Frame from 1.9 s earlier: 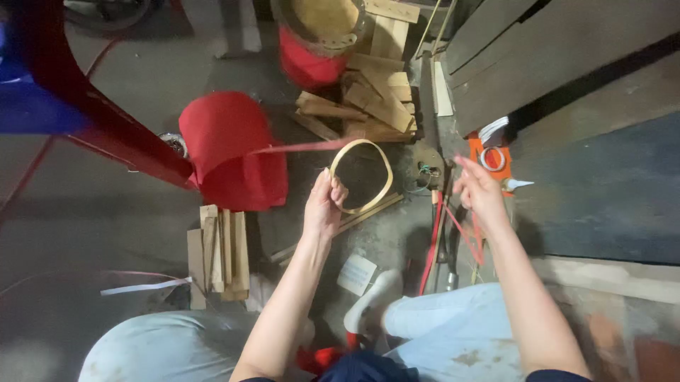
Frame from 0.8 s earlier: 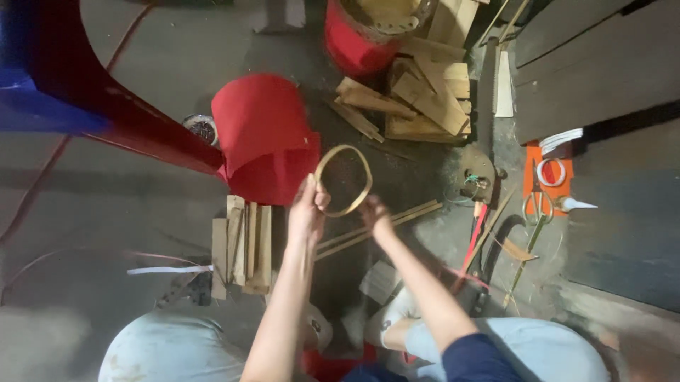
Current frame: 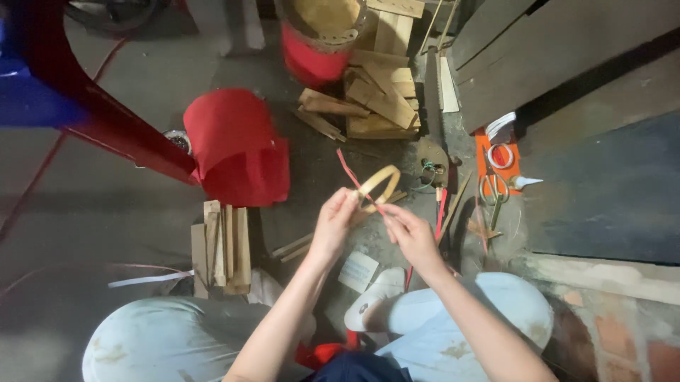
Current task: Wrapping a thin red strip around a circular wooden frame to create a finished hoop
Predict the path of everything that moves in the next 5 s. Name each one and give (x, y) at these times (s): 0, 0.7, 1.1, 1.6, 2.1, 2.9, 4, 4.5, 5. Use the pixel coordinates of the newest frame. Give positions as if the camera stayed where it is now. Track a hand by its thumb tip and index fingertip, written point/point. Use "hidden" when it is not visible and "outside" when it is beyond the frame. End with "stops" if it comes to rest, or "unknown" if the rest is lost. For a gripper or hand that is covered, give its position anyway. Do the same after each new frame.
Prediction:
circular wooden hoop: (375, 189) (391, 209) (388, 208) (388, 209) (389, 208) (388, 203) (382, 208) (378, 208) (363, 203)
thin red strip: (367, 196) (358, 194) (357, 193) (358, 198) (361, 199) (365, 206) (374, 242) (368, 241) (375, 221)
left hand: (357, 193)/(360, 207) (379, 215)/(379, 229) (379, 213)/(381, 226) (381, 221)/(382, 229) (380, 222)/(384, 207) (374, 218)/(384, 222) (384, 230)/(379, 239) (382, 224)/(372, 238) (372, 227)/(370, 222)
right hand: (387, 219)/(379, 208) (372, 217)/(379, 219) (376, 215)/(381, 223) (381, 213)/(385, 218) (381, 214)/(383, 217) (385, 213)/(387, 218) (382, 219)/(382, 222) (380, 218)/(381, 222) (377, 218)/(376, 223)

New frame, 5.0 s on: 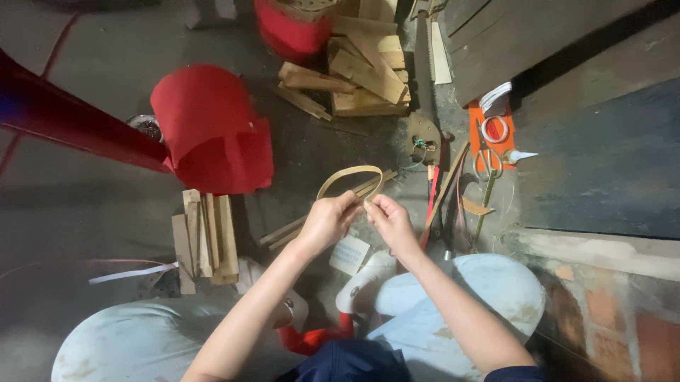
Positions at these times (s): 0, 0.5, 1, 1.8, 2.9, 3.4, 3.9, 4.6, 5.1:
circular wooden hoop: (351, 188) (341, 190) (345, 215) (377, 260) (332, 195) (249, 143) (315, 171) (340, 189) (341, 193)
thin red strip: (363, 206) (360, 212) (465, 208) (337, 272) (325, 208) (363, 206) (384, 232) (373, 276) (408, 305)
left hand: (361, 213)/(358, 208) (352, 214)/(350, 214) (355, 239)/(356, 238) (354, 260)/(357, 262) (308, 191)/(310, 194) (211, 147)/(217, 147) (293, 169)/(293, 171) (329, 198)/(328, 204) (338, 213)/(337, 212)
right hand: (365, 203)/(364, 208) (363, 212)/(358, 213) (360, 220)/(359, 225) (358, 278)/(369, 290) (332, 226)/(328, 218) (503, 288)/(498, 278) (467, 243)/(472, 218) (339, 202)/(332, 204) (348, 211)/(339, 213)

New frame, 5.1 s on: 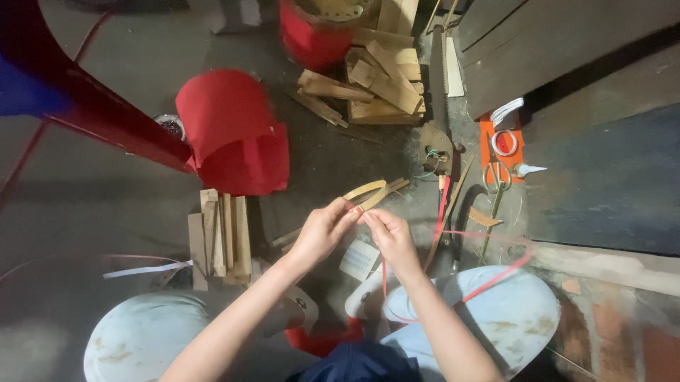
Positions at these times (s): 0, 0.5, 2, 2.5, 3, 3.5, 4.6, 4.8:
circular wooden hoop: (361, 198) (342, 194) (368, 206) (354, 201) (339, 191) (343, 194) (369, 232) (371, 231)
thin red strip: (425, 310) (482, 284) (486, 288) (487, 289) (489, 288) (482, 291) (376, 245) (377, 245)
left hand: (358, 217)/(356, 216) (356, 223)/(358, 219) (361, 217)/(361, 218) (363, 229)/(359, 225) (353, 221)/(348, 220) (347, 220)/(343, 225) (376, 261)/(370, 261) (377, 256)/(373, 250)
right hand: (367, 216)/(358, 218) (361, 215)/(364, 215) (368, 223)/(361, 221) (371, 223)/(366, 221) (369, 230)/(361, 230) (367, 250)/(357, 253) (368, 231)/(370, 237) (378, 226)/(378, 230)

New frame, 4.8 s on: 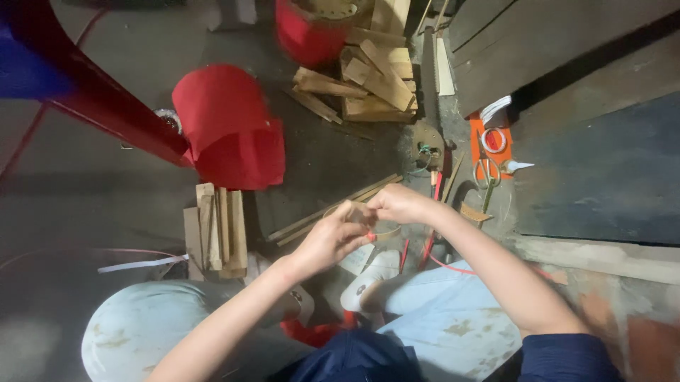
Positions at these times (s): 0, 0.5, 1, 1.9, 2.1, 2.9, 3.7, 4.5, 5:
circular wooden hoop: (367, 218) (365, 192) (362, 198) (371, 208) (359, 201) (344, 193) (385, 227) (365, 206) (371, 203)
thin red strip: (372, 233) (397, 165) (345, 209) (352, 234) (337, 190) (346, 185) (375, 199) (371, 167) (350, 194)
left hand: (373, 242)/(369, 237) (350, 204)/(354, 206) (350, 204)/(350, 215) (360, 225)/(361, 232) (359, 220)/(359, 229) (355, 227)/(349, 232) (381, 265)/(373, 263) (355, 226)/(359, 230) (361, 222)/(363, 229)
right hand: (372, 217)/(373, 220) (372, 211)/(365, 205) (356, 211)/(349, 212) (365, 212)/(363, 223) (361, 212)/(356, 218) (367, 217)/(358, 226) (364, 174)/(380, 161) (561, 48)/(560, 50) (371, 226)/(365, 234)

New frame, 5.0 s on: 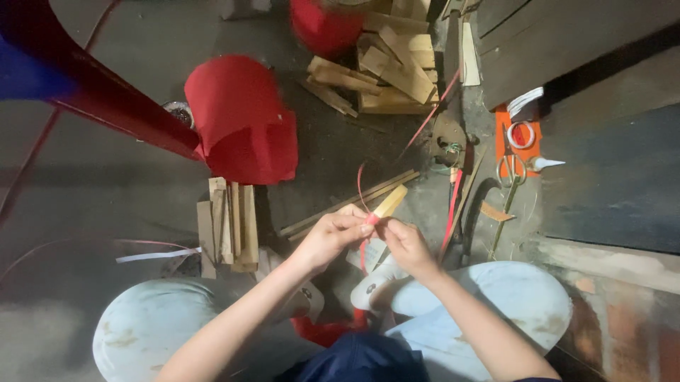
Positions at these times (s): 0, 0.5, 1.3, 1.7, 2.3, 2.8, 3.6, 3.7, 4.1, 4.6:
circular wooden hoop: (385, 208) (391, 212) (373, 198) (354, 192) (355, 193) (361, 202) (356, 181) (344, 171) (368, 193) (335, 164)
thin red strip: (363, 196) (379, 184) (357, 185) (354, 188) (362, 182) (339, 175) (357, 208) (359, 207) (412, 231) (429, 222)
left hand: (372, 228)/(375, 235) (375, 230)/(375, 236) (373, 222)/(375, 229) (364, 216)/(366, 214) (365, 226)/(365, 226) (363, 238)/(367, 239) (338, 187)/(347, 187) (326, 179)/(334, 180) (341, 190)/(348, 191) (311, 166)/(320, 165)
right hand: (384, 229)/(378, 237) (384, 230)/(384, 242) (379, 213)/(375, 221) (373, 223)/(367, 228) (380, 208)/(373, 218) (352, 201)/(365, 208) (365, 224)/(363, 221) (386, 230)/(378, 237) (472, 280)/(458, 276) (544, 289)/(540, 283)

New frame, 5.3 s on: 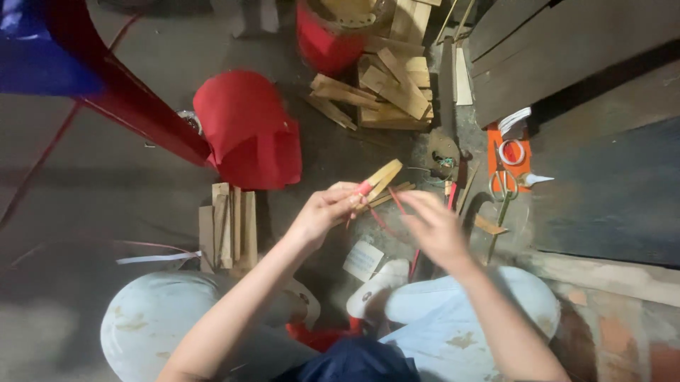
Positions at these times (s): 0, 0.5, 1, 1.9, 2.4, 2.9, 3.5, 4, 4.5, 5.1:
circular wooden hoop: (377, 183) (381, 193) (366, 189) (362, 189) (378, 223) (387, 224) (386, 218) (391, 217) (393, 226) (403, 211)
thin red strip: (391, 207) (384, 208) (380, 210) (382, 202) (412, 189) (374, 184) (373, 203) (373, 207) (368, 213) (390, 215)
left hand: (360, 199)/(367, 198) (366, 210)/(370, 210) (372, 215)/(374, 212) (370, 218)/(371, 217) (379, 238)/(380, 238) (370, 219)/(374, 228) (366, 204)/(367, 213) (372, 211)/(377, 220) (372, 219)/(378, 225) (386, 226)/(390, 232)
right hand: (407, 215)/(406, 198) (371, 213)/(365, 222) (379, 219)/(371, 229) (377, 214)/(372, 225) (376, 215)/(379, 223) (388, 198)/(391, 186) (370, 208)/(362, 217) (373, 205)/(373, 214) (376, 207)/(374, 212) (382, 213)/(382, 223)

